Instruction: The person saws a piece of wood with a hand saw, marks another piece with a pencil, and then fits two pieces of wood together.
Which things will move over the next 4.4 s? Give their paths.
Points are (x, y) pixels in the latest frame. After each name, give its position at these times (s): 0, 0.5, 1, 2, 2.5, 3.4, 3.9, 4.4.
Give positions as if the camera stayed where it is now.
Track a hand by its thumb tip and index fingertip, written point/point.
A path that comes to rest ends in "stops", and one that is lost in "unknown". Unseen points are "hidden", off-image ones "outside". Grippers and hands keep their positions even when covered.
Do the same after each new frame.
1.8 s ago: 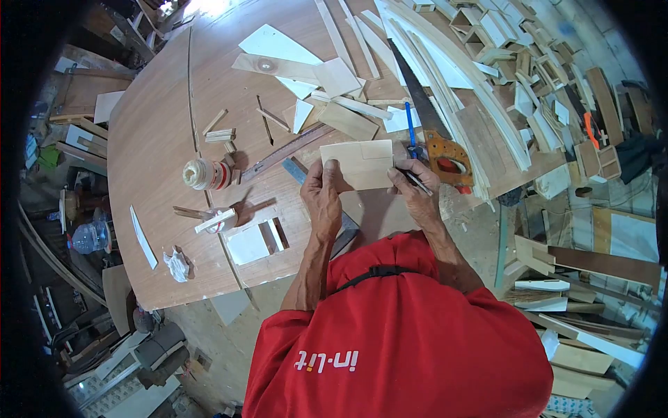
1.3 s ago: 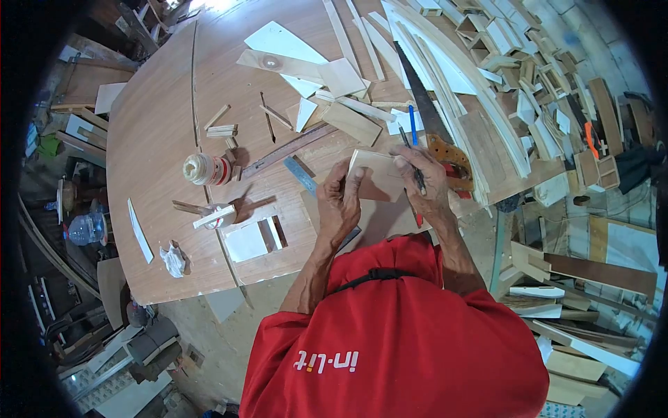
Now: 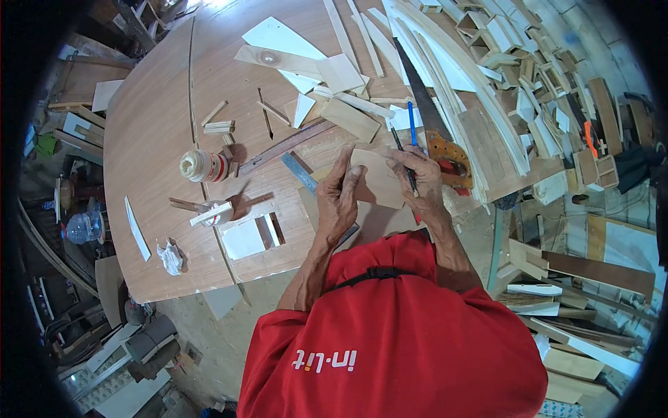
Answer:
rectangular plywood piece: (377, 179) (379, 181) (386, 169) (376, 173) (374, 172) (376, 161) (406, 181) (401, 183)
dark pencil: (405, 162) (405, 164) (423, 167) (419, 153) (415, 176) (425, 154) (486, 186) (463, 186)
left hand: (357, 170)/(350, 147) (363, 170)/(350, 146) (370, 177)/(358, 155) (358, 169)/(360, 169) (354, 169)/(357, 169) (355, 179)/(347, 167) (354, 192)/(361, 190) (349, 195)/(354, 194)
right hand: (395, 164)/(388, 152) (389, 162)/(387, 155) (401, 154)/(397, 153) (398, 166)/(401, 142) (388, 196)/(398, 146) (429, 151)/(433, 132) (509, 172)/(484, 176) (466, 170)/(446, 182)

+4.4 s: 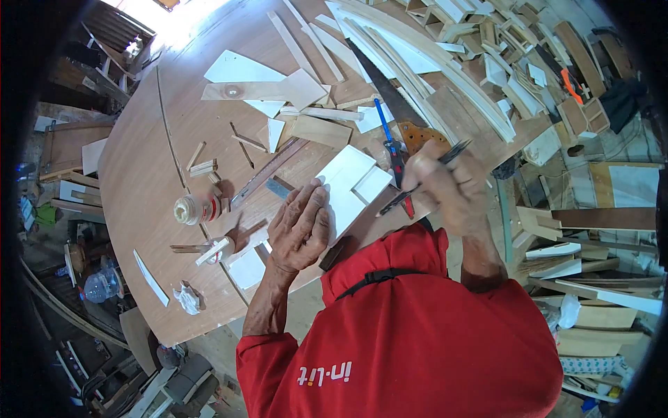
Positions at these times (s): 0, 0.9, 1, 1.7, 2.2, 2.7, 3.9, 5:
rectangular plywood piece: (369, 187) (372, 188) (372, 188) (340, 184) stops
notched plywood piece with one white face: (345, 189) (347, 189) (347, 189) (334, 182) (328, 172) (375, 167) (376, 164) (378, 169)
dark pencil: (424, 179) (397, 158) (396, 157) (439, 140) (422, 157) (426, 155) (404, 166) (399, 179)
left hand: (323, 211)/(325, 210) (327, 210)/(327, 211) (326, 210)/(326, 211) (324, 203)/(315, 195) (328, 199)/(319, 189) (323, 197)/(317, 190) (326, 189)/(319, 189) (330, 191)/(324, 182)
right hand: (422, 162)/(407, 178) (394, 145)/(387, 161) (393, 143)/(387, 158) (451, 130)/(438, 135) (429, 148)/(417, 150) (431, 151)/(417, 145) (387, 156)/(378, 159) (371, 186)/(376, 177)

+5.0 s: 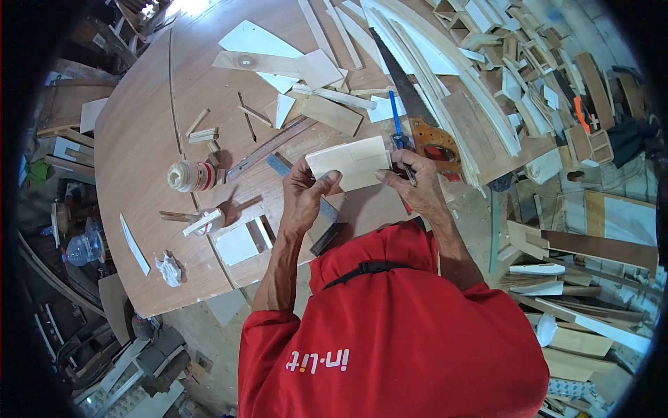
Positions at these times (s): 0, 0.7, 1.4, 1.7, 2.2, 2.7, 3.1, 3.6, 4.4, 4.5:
rectangular plywood piece: (349, 164) (352, 173) (377, 166) (372, 157) (383, 160) (378, 164) (362, 157) (366, 154) (362, 155) (360, 155)
notched plywood piece with one white face: (388, 159) (343, 163) (350, 165) (346, 156) (353, 154) (350, 158) (334, 152) (338, 151) (333, 151) (331, 151)
dark pencil: (408, 172) (415, 178) (439, 143) (425, 154) (403, 170) (383, 186) (425, 162) (389, 187) (383, 186) (380, 185)
left hand: (337, 174)/(331, 164) (336, 184)/(331, 174) (321, 186)/(332, 166) (322, 180)/(327, 164) (327, 177)/(329, 164) (336, 170)/(339, 163) (326, 160)/(325, 155) (329, 162)/(327, 160) (323, 168)/(321, 159) (321, 166)/(321, 158)
right hand: (379, 175)/(385, 167) (383, 178)/(386, 166) (410, 154)/(411, 133) (428, 150)/(411, 154) (365, 169)/(366, 182) (362, 179)/(359, 182) (442, 166)/(423, 162) (393, 183)/(380, 177) (383, 182)/(372, 175) (384, 182)/(373, 174)

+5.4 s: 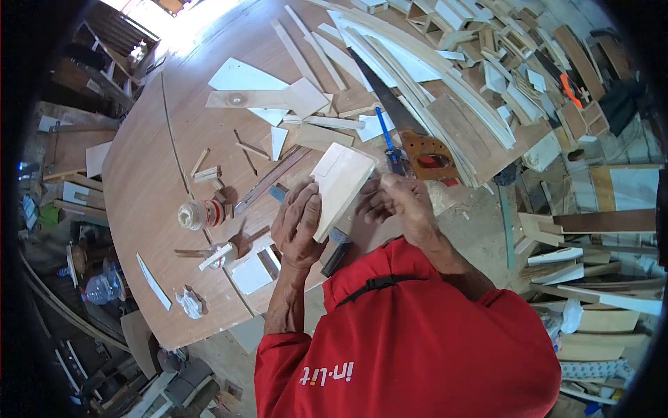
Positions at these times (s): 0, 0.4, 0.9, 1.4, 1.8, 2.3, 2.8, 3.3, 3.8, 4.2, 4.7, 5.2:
rectangular plywood piece: (339, 186) (344, 185) (337, 182) (346, 187) (346, 187) (344, 187) (343, 188) (344, 188) (346, 183) (353, 182) (335, 184) (333, 186)
notched plywood piece with one white face: hidden hidden (370, 169) (370, 177) (370, 178) (368, 177) (368, 178) (369, 178) (373, 177) (382, 175) (378, 171) (381, 167)
dark pencil: hidden hidden (382, 195) (393, 190) (386, 186) (402, 196) (388, 182) (399, 202) (391, 179) (400, 183) (422, 177) (430, 177)
left hand: (323, 209)/(319, 194) (311, 207)/(305, 187) (336, 196)/(331, 186) (343, 194)/(339, 190) (345, 192)/(343, 190) (343, 193)/(338, 189) (343, 193)/(337, 186) (345, 193)/(339, 187) (343, 191)/(340, 184) (323, 187)/(327, 177) (315, 194)/(312, 199) (313, 190)/(309, 186)
right hand: (384, 176)/(368, 188) (362, 185)/(358, 193) (361, 190)/(362, 198) (402, 193)/(394, 191) (395, 187)/(387, 186) (412, 196)/(404, 196) (393, 183)/(386, 179) (405, 203)/(400, 200) (392, 179)/(388, 175) (387, 179)/(382, 176) (406, 171)/(404, 168) (415, 168)/(413, 164)

